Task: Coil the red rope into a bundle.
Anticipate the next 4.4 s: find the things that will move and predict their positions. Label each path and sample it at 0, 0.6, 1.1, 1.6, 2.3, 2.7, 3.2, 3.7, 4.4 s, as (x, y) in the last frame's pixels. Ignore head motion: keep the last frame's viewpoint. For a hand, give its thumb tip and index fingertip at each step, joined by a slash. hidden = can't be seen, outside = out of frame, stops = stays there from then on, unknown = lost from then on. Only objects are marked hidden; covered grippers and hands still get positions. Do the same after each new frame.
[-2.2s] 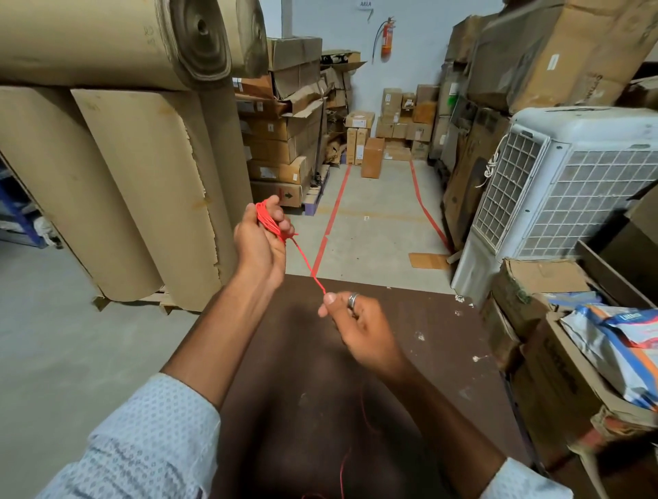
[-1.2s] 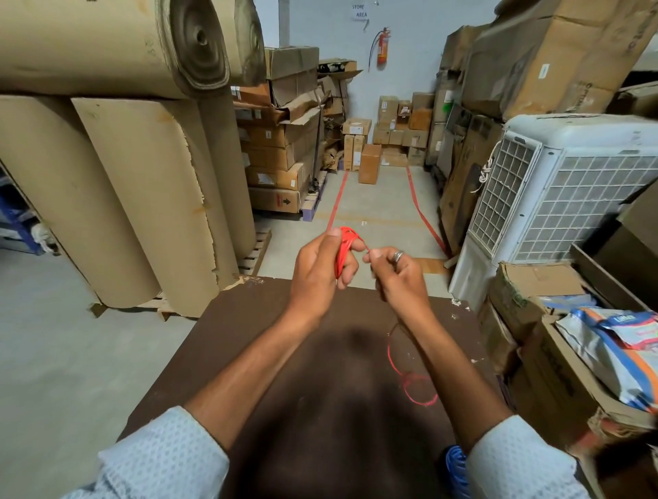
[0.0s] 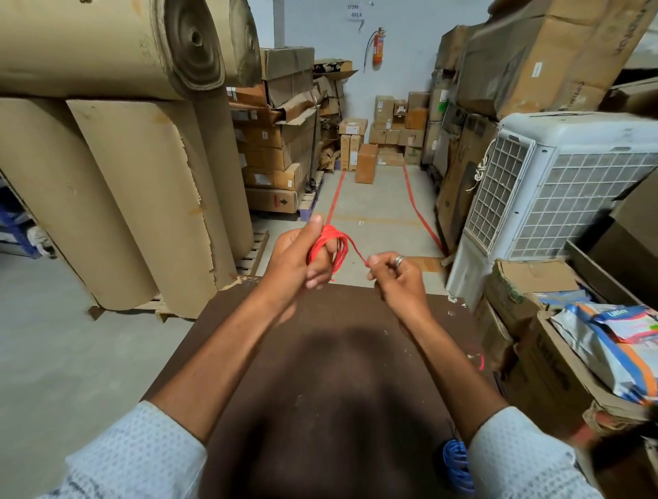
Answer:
red rope: (329, 244) (300, 232) (335, 262) (287, 241) (332, 274) (318, 260) (311, 262) (337, 297) (343, 290)
left hand: (319, 215)/(336, 251) (309, 234)/(326, 246) (325, 238)/(339, 272) (274, 225)/(302, 224) (321, 251)/(339, 285) (307, 242)/(333, 253) (300, 245)/(323, 250) (323, 252)/(361, 297) (332, 272)/(347, 302)
right hand: (373, 257)/(369, 266) (333, 270)/(337, 290) (355, 257)/(355, 269) (312, 312)/(322, 330) (349, 248)/(349, 250) (338, 292)/(332, 291) (321, 302)/(336, 310) (339, 277)/(345, 273) (354, 278)/(352, 277)

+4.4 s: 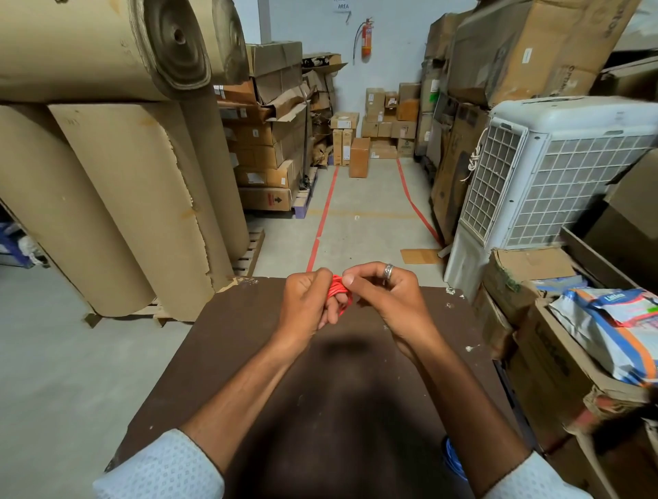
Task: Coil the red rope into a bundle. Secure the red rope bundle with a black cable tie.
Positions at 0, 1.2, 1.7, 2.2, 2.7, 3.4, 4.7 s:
red rope: (338, 289) (332, 284) (337, 296) (343, 303) (359, 296) (361, 333) (373, 434)
left hand: (327, 271)/(343, 302) (320, 257)/(319, 279) (320, 273)/(323, 257) (329, 277)/(329, 261) (333, 272)/(357, 292) (347, 303)/(359, 329) (364, 406)/(361, 439)
right hand: (349, 277)/(347, 276) (352, 283)/(345, 288) (351, 281)/(356, 260) (353, 282)/(351, 277) (380, 274)/(379, 276) (381, 320)/(379, 326) outside

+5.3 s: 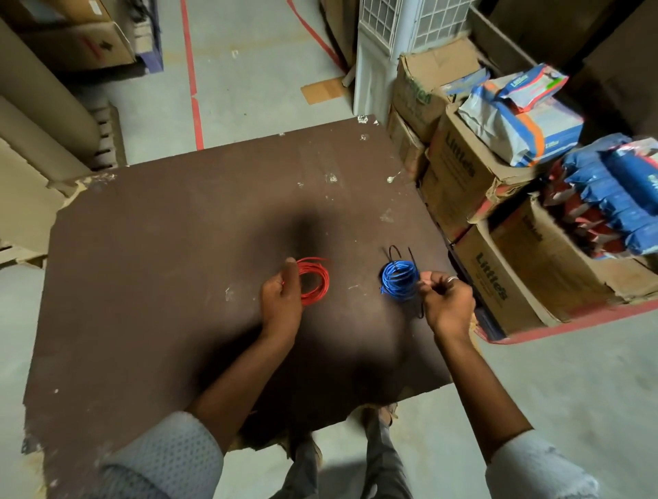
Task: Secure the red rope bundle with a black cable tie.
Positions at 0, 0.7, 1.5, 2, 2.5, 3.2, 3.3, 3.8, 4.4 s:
red rope: (311, 282) (212, 194) (181, 173) (203, 183) (189, 180) (182, 166) (184, 169) (179, 179) (194, 199)
black cable tie: (418, 276) (241, 206) (224, 211) (247, 202) (180, 199) (177, 192) (190, 209) (185, 187) (179, 175)
left hand: (289, 257)/(301, 289) (166, 164)/(189, 214) (120, 139)/(161, 181) (166, 153)/(199, 159) (134, 145)/(176, 154) (122, 133)/(167, 146) (121, 134)/(167, 149) (104, 144)/(165, 159) (141, 158)/(160, 163)
right hand: (421, 286)/(418, 279) (255, 222)/(254, 219) (212, 202)/(218, 187) (207, 165)/(223, 162) (214, 210)/(174, 187) (215, 234)/(206, 224) (217, 209)/(203, 200) (205, 197)/(190, 180) (200, 127)/(190, 101)

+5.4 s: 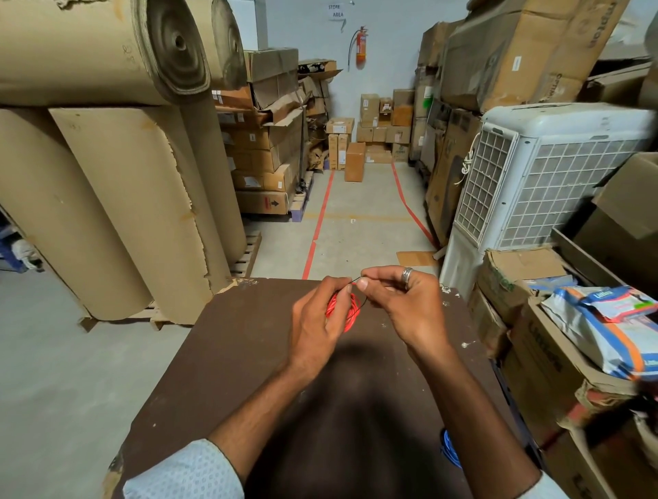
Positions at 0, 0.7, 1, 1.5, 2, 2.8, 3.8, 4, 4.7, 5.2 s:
red rope: (344, 311) (349, 312) (351, 312) (349, 314) (348, 313) (357, 312) (367, 329) (363, 323) (374, 332) (399, 350)
black cable tie: (358, 282) (363, 284) (364, 283) (361, 285) (361, 286) (373, 277) (376, 285) (371, 279) (385, 285) (402, 303)
left hand: (348, 289)/(350, 284) (350, 290)/(354, 285) (354, 290)/(357, 284) (354, 291)/(356, 286) (354, 290)/(356, 285) (352, 283)/(359, 275) (372, 311)/(366, 303) (366, 304)/(362, 296) (378, 316)/(378, 309) (394, 338)/(395, 330)
right hand: (362, 283)/(364, 273) (372, 285)/(373, 274) (372, 287)/(374, 275) (366, 288)/(369, 277) (370, 286)/(368, 279) (386, 265)/(388, 267) (389, 250)/(387, 245) (374, 273)/(371, 270) (384, 281)/(381, 284) (402, 303)/(399, 302)

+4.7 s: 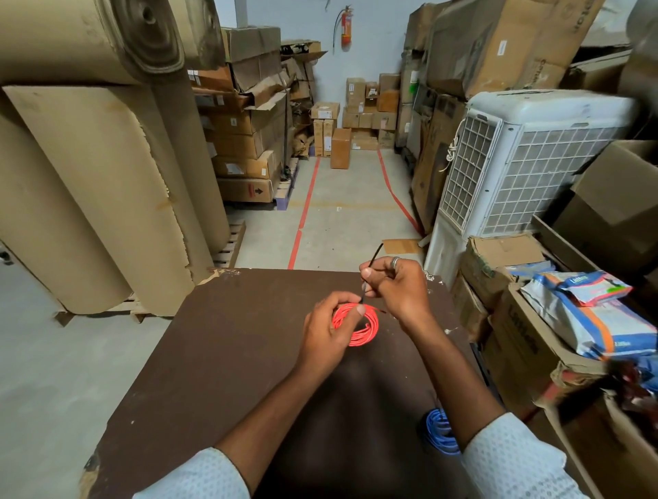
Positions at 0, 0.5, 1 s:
red rope: (356, 324) (382, 340) (421, 349)
black cable tie: (367, 276) (385, 293) (419, 317)
left hand: (360, 307)/(359, 300) (376, 328)/(378, 321) (418, 340)/(416, 334)
right hand: (366, 271)/(363, 275) (385, 293)/(382, 292) (435, 341)/(435, 335)

